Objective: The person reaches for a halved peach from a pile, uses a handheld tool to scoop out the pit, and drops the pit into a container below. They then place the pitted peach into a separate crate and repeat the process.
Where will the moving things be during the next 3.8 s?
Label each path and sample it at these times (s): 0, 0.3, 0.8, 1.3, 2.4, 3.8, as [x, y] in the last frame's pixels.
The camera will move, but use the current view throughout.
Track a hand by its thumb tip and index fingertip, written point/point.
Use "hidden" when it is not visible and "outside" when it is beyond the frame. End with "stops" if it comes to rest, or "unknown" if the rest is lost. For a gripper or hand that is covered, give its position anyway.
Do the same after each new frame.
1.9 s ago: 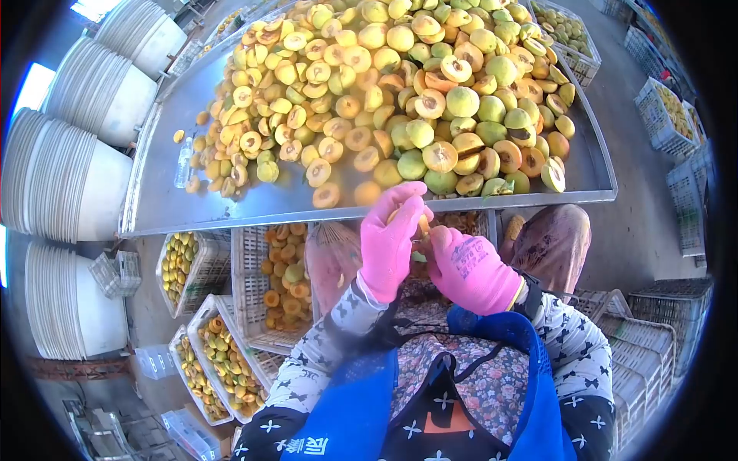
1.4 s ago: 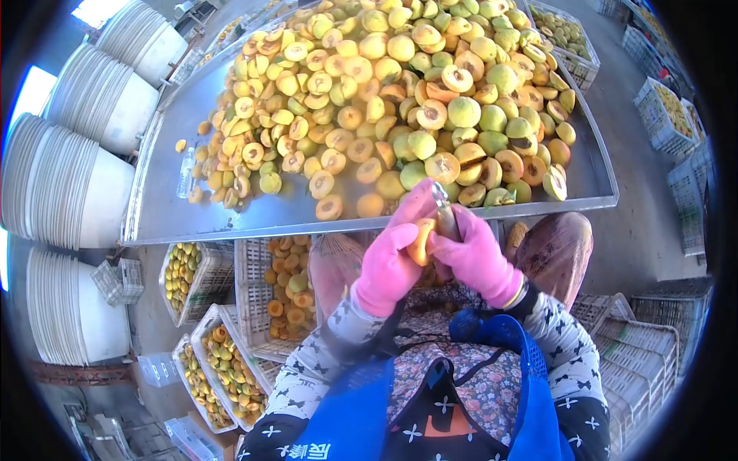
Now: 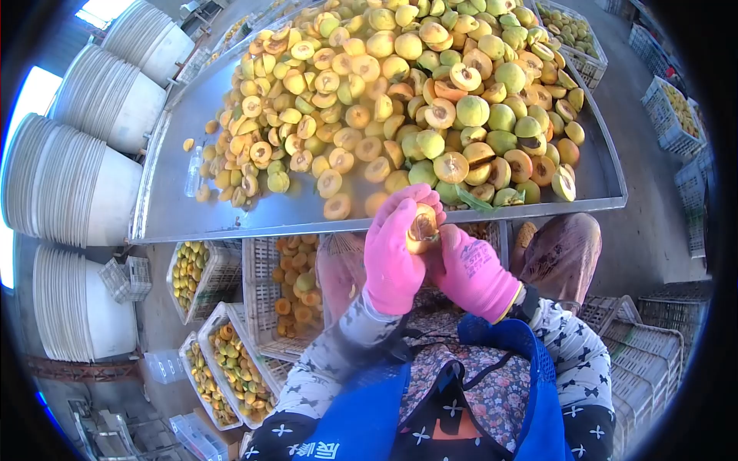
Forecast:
metal pitting tool: [434, 239] [430, 252] [424, 262] [420, 273] [447, 260] [431, 231]
yellow peach half: [421, 228] [418, 235] [414, 241] [418, 247] hidden hidden
yellow peach half: [337, 207] [337, 207] [337, 207] [337, 207] [364, 199] [412, 228]
left hand: [402, 204]/[420, 187] [402, 201]/[427, 193] [398, 209]/[426, 223] [401, 217]/[427, 230] [367, 199]/[352, 182] [399, 215]/[409, 201]
right hand: [429, 259]/[438, 238] [425, 274]/[432, 255] [418, 294]/[418, 288] [418, 294]/[420, 289] [446, 279]/[447, 256] [434, 255]/[434, 222]

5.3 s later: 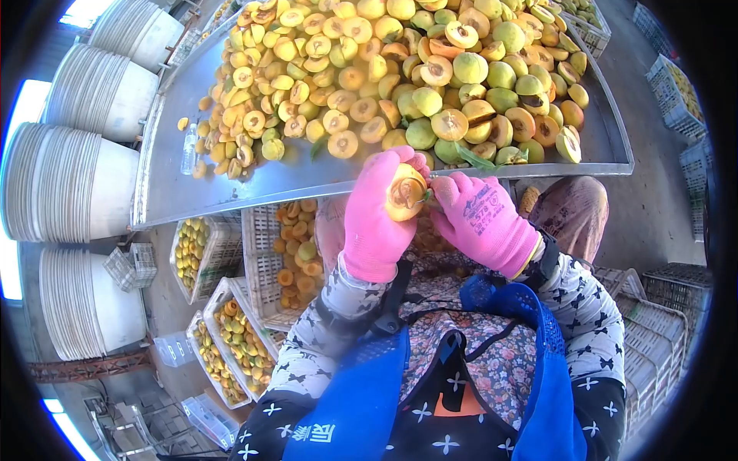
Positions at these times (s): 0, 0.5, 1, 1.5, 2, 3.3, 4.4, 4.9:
metal pitting tool: [430, 194] [423, 222] [417, 233] [454, 239] [445, 203] [423, 205] [462, 243] [459, 226]
yellow peach half: [343, 144] [343, 144] [343, 144] [343, 144] [337, 141] [403, 179] [318, 233] hidden
left hand: [405, 176]/[405, 152] [391, 161]/[412, 163] [384, 158]/[416, 169] [278, 206]/[285, 199] [346, 136]/[342, 123] [376, 136]/[414, 151] [329, 221]/[328, 214] [385, 124]/[362, 115]
right hand: [438, 216]/[442, 187] [420, 249]/[422, 240] [410, 265]/[412, 263] [459, 258]/[463, 239] [445, 228]/[444, 203] [417, 226]/[427, 204] [465, 261]/[470, 251] [457, 248]/[463, 235]

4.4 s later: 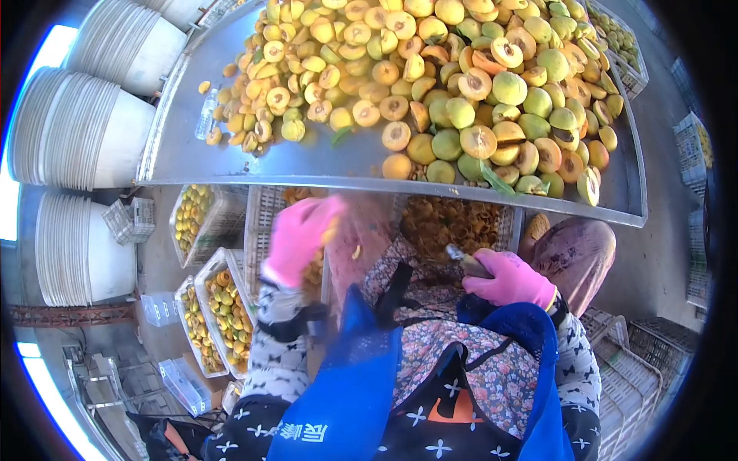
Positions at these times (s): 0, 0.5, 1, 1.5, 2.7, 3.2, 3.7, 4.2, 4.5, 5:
metal pitting tool: [468, 263] [469, 246] [453, 199] [439, 211] [453, 206] [437, 229] [434, 228] [447, 266] [486, 238] [495, 228]
yellow peach half: [395, 136] [402, 123] [428, 184] [430, 189] [426, 190] [431, 203] [427, 200] [420, 213] hidden hidden
peach pit: hidden hidden hidden hidden [430, 188] [428, 210] [425, 229] [422, 247] hidden hidden
left hand: [341, 217]/[341, 210] [414, 127]/[391, 113] [409, 156]/[437, 145] [429, 169]/[429, 155] [410, 163]/[421, 148] [421, 166]/[432, 158] [403, 150]/[436, 162] [412, 165]/[445, 172] [299, 165]/[301, 152] [373, 121]/[362, 104]
right hand: [469, 282]/[475, 272] [464, 269]/[471, 256] [446, 219]/[462, 193] [431, 231]/[448, 215] [447, 219]/[462, 206] [423, 250]/[432, 235] [423, 250]/[435, 240] [437, 304]/[444, 301] [484, 250]/[493, 235] [487, 249]/[494, 226]

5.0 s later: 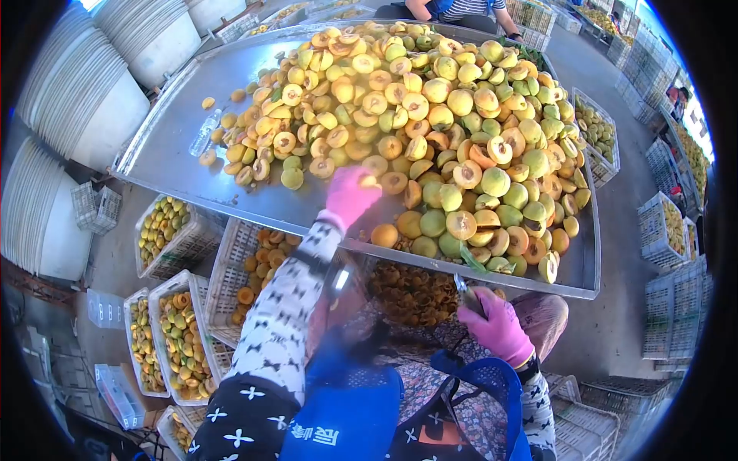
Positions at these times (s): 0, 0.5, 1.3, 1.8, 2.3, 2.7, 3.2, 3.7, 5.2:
metal pitting tool: [469, 297] [449, 254] [462, 258] [441, 274] [439, 274] [431, 292] [421, 296] [431, 311] [438, 281]
yellow peach half: [368, 181] [428, 262] [433, 260] [433, 268] [437, 280] [439, 274] [428, 276] [435, 286] hidden
yellow peach half: [347, 183] [347, 183] [347, 183] [347, 183] [347, 183] [347, 183] [347, 183] [347, 183] [410, 258]
left hand: [375, 190]/[368, 172] [432, 245]/[441, 225] [428, 244]/[437, 216] [423, 250]/[432, 222] [435, 238]/[441, 228] [440, 234]/[448, 227] [412, 232]/[429, 250] [432, 242]/[440, 269] [400, 235]/[429, 220]
right hand: [461, 313]/[468, 295] [424, 268]/[443, 240] [440, 274]/[452, 257] [439, 290]/[449, 268] [437, 296]/[448, 277] [420, 309]/[425, 302] [409, 316]/[417, 304] [421, 334]/[419, 330] [432, 297]/[444, 275]

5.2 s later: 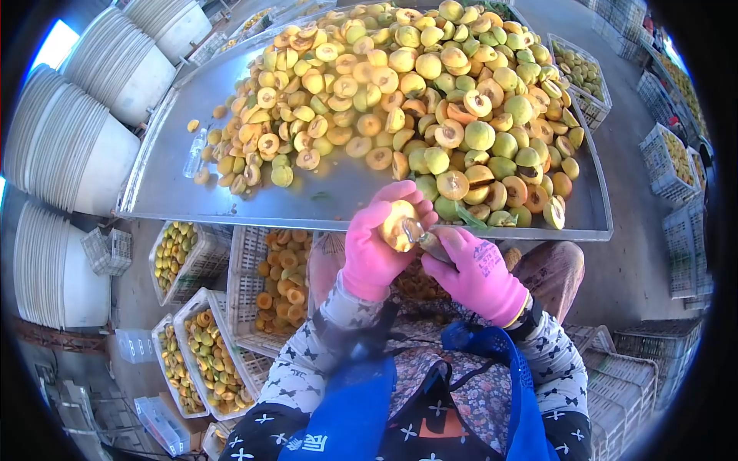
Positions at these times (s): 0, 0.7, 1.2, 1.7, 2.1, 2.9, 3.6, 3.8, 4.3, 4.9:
metal pitting tool: [430, 243] [421, 269] [419, 264] [426, 253] [456, 242] [432, 264] [429, 262] [421, 264] [438, 278] [431, 296]
yellow peach half: [398, 225] [402, 248] [407, 245] [409, 243] [405, 224] [429, 235] [423, 253] [425, 239] [427, 250] [423, 246]
peach pit: hidden hidden hidden [411, 242] [405, 223] [415, 240] [422, 254] [422, 255] [420, 258] [409, 274]
left hand: [377, 202]/[406, 182] [397, 226]/[416, 205] [410, 224]/[422, 221] [419, 225]/[430, 215] [380, 207]/[410, 190] [425, 213]/[424, 192] [429, 222]/[438, 229] [415, 208]/[426, 214] [423, 214]/[441, 225] [417, 211]/[436, 227]
right hand: [426, 261]/[435, 236] [411, 288]/[428, 272] [423, 283]/[430, 264] [432, 268]/[434, 251] [450, 254]/[458, 234] [419, 284]/[433, 269] [437, 280]/[444, 266] [418, 284]/[429, 272] [429, 310]/[425, 298] [425, 328]/[421, 317]

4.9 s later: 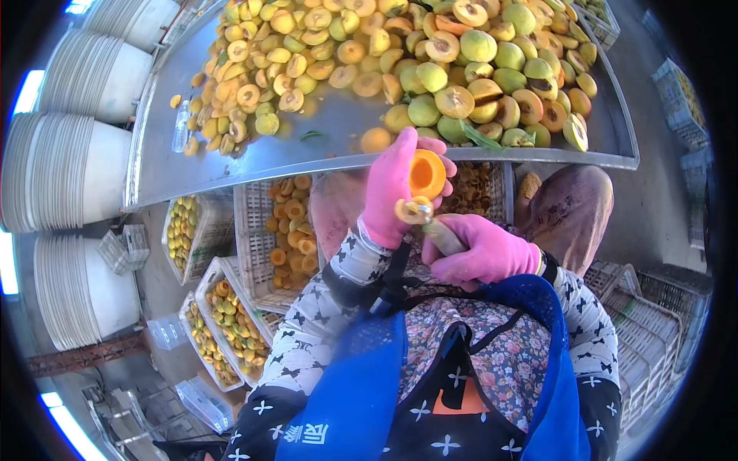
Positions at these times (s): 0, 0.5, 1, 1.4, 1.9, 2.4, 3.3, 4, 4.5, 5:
metal pitting tool: [442, 235] [502, 180] [464, 179] [481, 182] [494, 146] [470, 140] [443, 178] [465, 215] [487, 195] [519, 202]
yellow-green peach half: [268, 123] [268, 123] [305, 113] [322, 108] [344, 102] stops
yellow peach half: [368, 84] [368, 84] [368, 84] [382, 84] [408, 84] [428, 124] [428, 136] [444, 176] hidden hidden
yellow peach half: [454, 101] [454, 101] [454, 101] [454, 101] [454, 101] [454, 101] [454, 101] [454, 101] [454, 101] [461, 132]
peach pit: [412, 211] [469, 182] hidden hidden hidden hidden hidden hidden hidden hidden
left hand: [411, 133]/[439, 150] [258, 143]/[258, 141] [310, 113]/[303, 101] [401, 83]/[390, 48] [394, 70]/[408, 49] [441, 105]/[440, 84] [412, 80]/[442, 105] [469, 128]/[474, 170] [333, 141]/[335, 129] [466, 138]/[461, 107]
right hand: [437, 277]/[431, 262] [500, 188]/[511, 175] [457, 203]/[463, 175] [470, 201]/[476, 180] [481, 172]/[489, 138] [467, 160]/[482, 143] [434, 205]/[443, 177] [461, 250]/[452, 247] [488, 211]/[495, 198] [524, 216]/[532, 202]

